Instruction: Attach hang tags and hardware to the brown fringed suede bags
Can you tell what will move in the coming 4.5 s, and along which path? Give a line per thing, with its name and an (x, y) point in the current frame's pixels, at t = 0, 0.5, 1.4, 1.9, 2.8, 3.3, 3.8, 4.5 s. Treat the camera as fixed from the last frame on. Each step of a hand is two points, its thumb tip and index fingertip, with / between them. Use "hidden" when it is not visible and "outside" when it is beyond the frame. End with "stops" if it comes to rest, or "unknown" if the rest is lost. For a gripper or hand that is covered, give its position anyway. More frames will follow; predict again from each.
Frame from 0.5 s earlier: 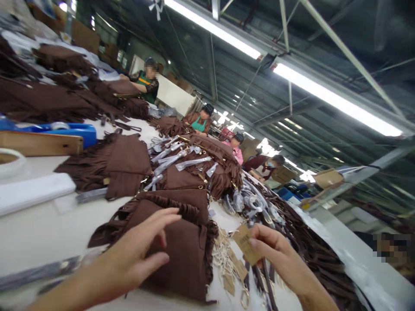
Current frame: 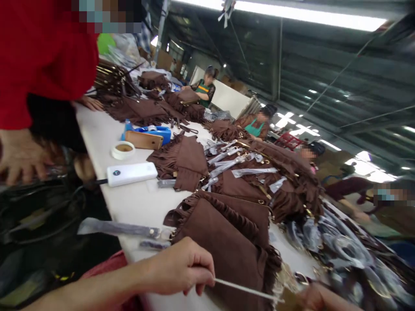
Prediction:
brown fringed suede bag: (222, 251) (222, 251) (223, 235) (227, 238) (226, 237) (225, 237) stops
kraft hang tag with string: (290, 301) (247, 286) (192, 267) (195, 268) (190, 267) (184, 274) stops
left hand: (210, 287)/(208, 296) (177, 273)/(175, 279) (166, 228)/(172, 230) (170, 229)/(175, 233) (169, 225)/(179, 223) (163, 221)/(170, 229) (168, 228)/(171, 228) (168, 215)/(171, 221)

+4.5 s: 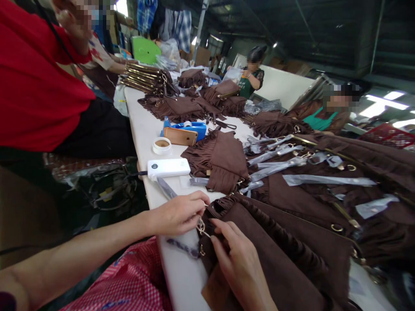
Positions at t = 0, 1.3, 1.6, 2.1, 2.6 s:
kraft hang tag with string: (215, 289) (212, 267) (212, 268) (208, 272) (206, 275)
left hand: (199, 217)/(202, 224) (200, 225)/(203, 233) (198, 224)/(203, 230) (200, 226)/(201, 232) (201, 226)/(201, 224)
right hand: (217, 235)/(209, 222) (213, 222)/(208, 228) (210, 226)/(205, 227) (212, 225)/(206, 231) (216, 231)/(206, 233)

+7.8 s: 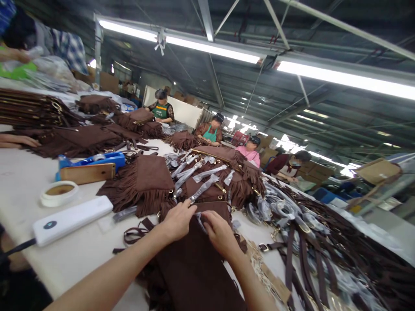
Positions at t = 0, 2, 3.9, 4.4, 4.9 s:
brown fringed suede bag: (195, 268) (164, 270) (171, 270) (194, 267) (185, 244)
brown strap with gold clasps: hidden hidden (310, 275) (310, 275) (317, 292)
left hand: (184, 219)/(193, 216) (166, 215)/(169, 212) unknown

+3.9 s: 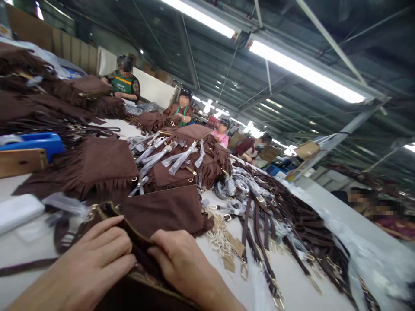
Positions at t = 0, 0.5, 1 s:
brown fringed suede bag: (126, 268) (159, 254) (148, 233)
right hand: (153, 249)/(153, 257) (212, 228)/(212, 235) (274, 291)/(279, 309)

